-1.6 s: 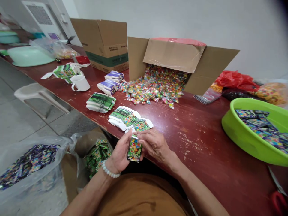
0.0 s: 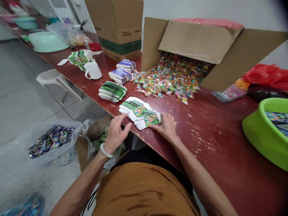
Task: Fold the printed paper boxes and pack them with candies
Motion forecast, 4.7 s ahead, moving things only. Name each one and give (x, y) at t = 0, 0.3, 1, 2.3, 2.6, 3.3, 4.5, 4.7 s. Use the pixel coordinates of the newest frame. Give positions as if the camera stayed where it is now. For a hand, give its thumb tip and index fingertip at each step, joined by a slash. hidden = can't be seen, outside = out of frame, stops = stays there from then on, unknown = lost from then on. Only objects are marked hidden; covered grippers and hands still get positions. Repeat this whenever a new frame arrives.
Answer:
green printed paper box: (149, 120) (150, 118) (152, 120) (156, 127) (160, 126) (158, 134) (157, 135) (157, 137)
left hand: (129, 123)/(127, 114) (145, 123)/(145, 115) (145, 124)/(144, 116) (166, 132)/(158, 139) (160, 130)/(156, 124) (156, 123)/(154, 123) (153, 118)/(160, 119) (155, 121)/(158, 119)
right hand: (151, 123)/(159, 115) (156, 121)/(160, 114) (157, 119)/(158, 119) (158, 128)/(160, 118) (161, 122)/(158, 122) (161, 122)/(161, 121) (158, 125)/(159, 131) (158, 123)/(156, 126)

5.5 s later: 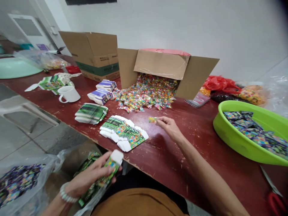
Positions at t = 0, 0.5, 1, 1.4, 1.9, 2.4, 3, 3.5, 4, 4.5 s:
green printed paper box: (111, 168) (129, 158) (130, 163) (131, 163) (130, 164) (121, 164) hidden hidden hidden hidden
green printed paper box: (135, 138) (135, 138) (135, 138) (135, 138) (135, 138) (135, 138) (134, 139) (133, 162) (134, 165) (138, 162)
small clear candy packet: (153, 120) (138, 148) hidden hidden hidden hidden hidden hidden hidden hidden
left hand: (117, 168)/(121, 163) (134, 165)/(134, 155) (133, 152)/(138, 143) (133, 147)/(137, 139) (123, 141)/(141, 139) (121, 148)/(128, 140) (126, 149)/(127, 138) (138, 169)/(147, 163) (136, 174)/(149, 166) (146, 175)/(148, 180)
right hand: (158, 121)/(156, 123) (144, 142)/(141, 146) (138, 146)/(139, 145) (133, 150)/(133, 148) (131, 150)/(133, 153) (124, 169)/(125, 152) (143, 139)/(148, 136) (143, 144)/(144, 143) (138, 154)/(137, 142) (142, 159)/(141, 154)

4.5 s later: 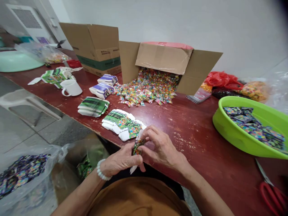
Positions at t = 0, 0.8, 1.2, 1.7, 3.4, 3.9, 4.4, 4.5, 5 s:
green printed paper box: (137, 148) (134, 144) (137, 144) (135, 150) hidden hidden (115, 149) (122, 148) (139, 152)
handful of colorful candy packets: hidden hidden hidden (127, 100) (123, 91) (140, 100) (157, 111) stops
small clear candy packet: hidden hidden hidden hidden hidden hidden (161, 106) (162, 106) (141, 134)
left hand: (145, 160)/(147, 166) (144, 147)/(144, 146) (139, 145)/(133, 132) (138, 140)/(138, 139) unknown
right hand: (141, 147)/(141, 143) (142, 137)/(143, 141) (143, 136)/(144, 130) (141, 139)/(142, 135) (115, 104)/(116, 95) (132, 109)/(133, 106) (158, 106)/(156, 108) (160, 106)/(158, 107) (146, 135)/(145, 136)

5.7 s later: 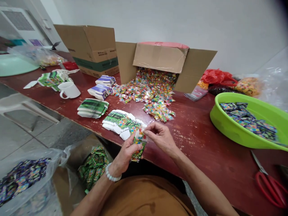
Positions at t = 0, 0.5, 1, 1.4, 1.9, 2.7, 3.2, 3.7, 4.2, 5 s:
green printed paper box: (138, 149) (137, 149) (136, 147) (136, 152) (136, 151) (104, 155) hidden hidden hidden hidden
green printed paper box: (133, 127) (133, 127) (133, 127) (133, 127) (133, 127) (133, 127) (136, 129) (138, 130) (138, 151) (142, 141)
left hand: (144, 145)/(145, 132) (142, 141)/(143, 134) (136, 132)/(142, 132) (137, 133)/(143, 136) (133, 131)/(144, 130) (110, 142)/(108, 137) (128, 137)/(127, 127) (132, 135)/(130, 128) (142, 157)/(151, 155) (143, 142)/(136, 131)
right hand: (144, 132)/(145, 133) (144, 136)/(144, 138) (145, 135)/(142, 133) (140, 139)/(138, 140) (138, 137)/(138, 140) (129, 153)/(131, 131) (140, 133)/(145, 125) (146, 124)/(147, 127) (142, 131)/(140, 132) (145, 132)/(145, 129)

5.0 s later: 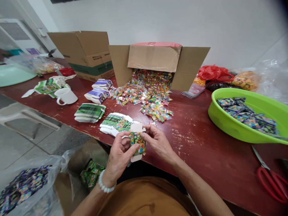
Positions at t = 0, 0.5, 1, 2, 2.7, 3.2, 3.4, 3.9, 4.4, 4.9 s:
green printed paper box: (138, 143) (134, 153) (130, 151) (129, 152) (122, 171) (116, 160) (126, 156) (133, 152) (135, 150) (135, 153)
left hand: (139, 145)/(132, 133) (137, 142)/(134, 139) (133, 140)/(136, 137) (131, 137)/(142, 138) (127, 170)/(127, 160) (125, 157)/(126, 152) (136, 152)/(136, 146) (143, 156)/(143, 146) (145, 154)/(144, 145) (139, 140)/(144, 145)
right hand: (140, 134)/(140, 131) (140, 135)/(142, 136) (139, 137)/(139, 138) (135, 144)/(134, 147) (152, 125)/(150, 121) (154, 129)/(155, 129) (153, 129)/(155, 130) (144, 145)/(142, 148) (140, 145)/(141, 136) (137, 144)/(137, 139)

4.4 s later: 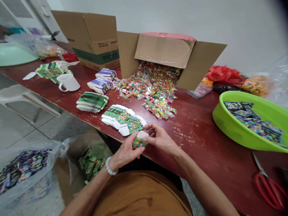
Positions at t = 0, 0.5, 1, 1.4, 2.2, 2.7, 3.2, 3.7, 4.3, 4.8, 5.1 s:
green printed paper box: (139, 143) (139, 147) (135, 148) (134, 147) (118, 151) hidden hidden hidden hidden hidden hidden
green printed paper box: (134, 125) (134, 125) (134, 125) (134, 125) (134, 125) (134, 125) (137, 132) (136, 150) (136, 148) (136, 151) (133, 143)
left hand: (146, 148)/(146, 140) (141, 134)/(146, 140) (133, 128)/(145, 129) (133, 129)/(144, 131) (117, 134)/(124, 131) (115, 139)/(113, 128) (131, 134)/(132, 131) (138, 154)/(149, 149) (140, 151)/(151, 145) (144, 158)/(145, 162) (145, 147)/(144, 147)
right hand: (142, 139)/(144, 131) (140, 138)/(139, 133) (139, 139)/(138, 138) (138, 139)/(138, 138) (117, 165)/(115, 137) (139, 130)/(146, 121) (144, 123)/(144, 125) (140, 132)/(138, 123) (141, 143)/(139, 135) (144, 151)/(141, 144) (139, 139)/(141, 132)

